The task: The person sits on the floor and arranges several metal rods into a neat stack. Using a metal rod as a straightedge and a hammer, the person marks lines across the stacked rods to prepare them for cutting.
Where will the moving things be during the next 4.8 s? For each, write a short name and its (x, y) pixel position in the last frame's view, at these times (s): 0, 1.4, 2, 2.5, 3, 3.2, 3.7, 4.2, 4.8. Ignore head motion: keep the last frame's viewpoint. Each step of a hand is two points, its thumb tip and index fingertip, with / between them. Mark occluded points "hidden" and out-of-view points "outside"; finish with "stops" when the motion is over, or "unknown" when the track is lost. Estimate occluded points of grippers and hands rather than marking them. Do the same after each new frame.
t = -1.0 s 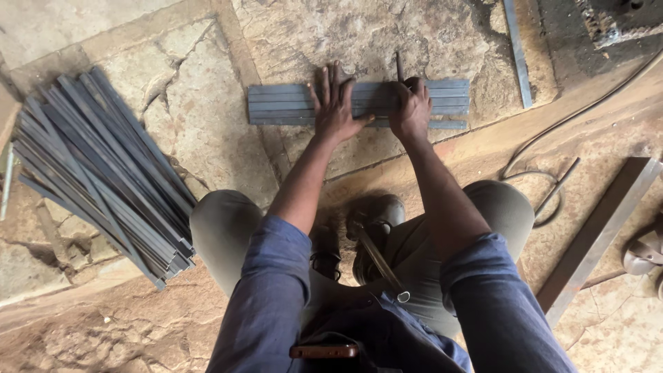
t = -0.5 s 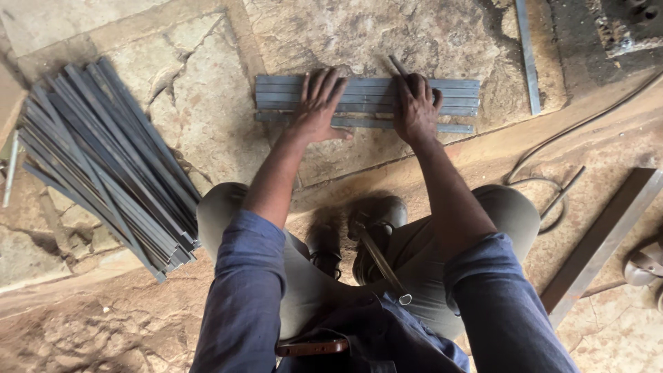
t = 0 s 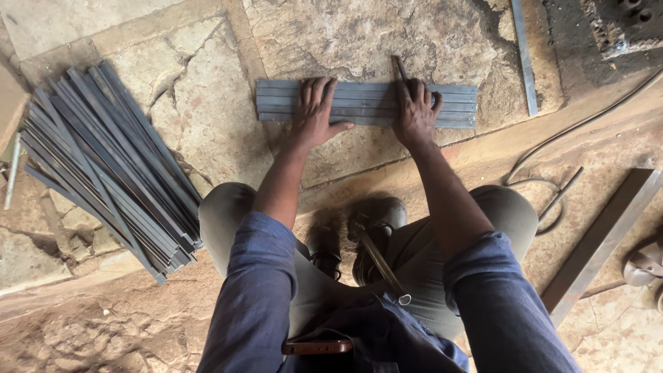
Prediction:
set of flat gray metal strips: (367, 104) (398, 113) (396, 117) (393, 111) (392, 110) (393, 109) (394, 108) stops
pointed steel punch: (402, 77) (453, 73) (444, 78) (438, 72) (435, 68) (437, 67) (399, 105) (357, 146) (356, 149)
left hand: (353, 128)/(330, 77) (314, 130)/(288, 118) (293, 133)/(279, 130) (335, 146)/(318, 106) (335, 145)/(319, 109) (339, 146)/(335, 119) (348, 151)/(348, 126) (349, 149)/(346, 122) (348, 162)/(348, 132)
right hand: (400, 103)/(402, 77) (431, 92)/(447, 77) (418, 105)/(444, 80) (412, 100)/(436, 74) (414, 96)/(434, 70) (416, 95)/(437, 70) (469, 63)/(491, 45) (375, 167)/(367, 150) (370, 160)/(365, 143)

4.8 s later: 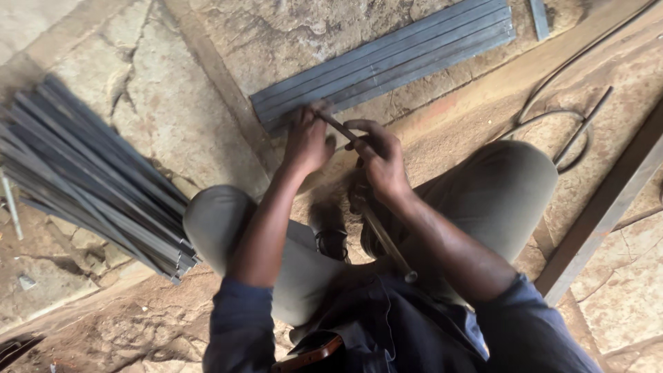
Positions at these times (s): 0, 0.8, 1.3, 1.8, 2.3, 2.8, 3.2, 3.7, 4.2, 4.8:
pointed steel punch: (341, 128) (319, 83) (327, 80) (322, 82) (327, 80) (329, 81) (346, 70) (368, 64) (369, 62) (355, 59)
metal-handled hammer: (379, 233) (379, 233) (379, 233) (379, 233) (379, 233) (379, 233) (377, 232) (378, 223) (491, 148) (431, 150)
left hand: (336, 141)/(330, 107) (329, 81)/(330, 82) (340, 80)/(335, 75) (334, 81)/(326, 77) (338, 79)/(333, 75) (343, 80)/(337, 75) (356, 72)/(354, 69) (371, 74)/(376, 70) (372, 69)/(379, 67) (359, 58)/(355, 56)
right hand: (356, 144)/(348, 125) (357, 135)/(374, 102) (341, 157)/(346, 134) (340, 163)/(345, 141) (339, 163)/(346, 142) (338, 163)/(345, 144) (352, 218)/(350, 192) (364, 217)/(369, 194) (462, 185)/(494, 136) (422, 153)/(420, 144)

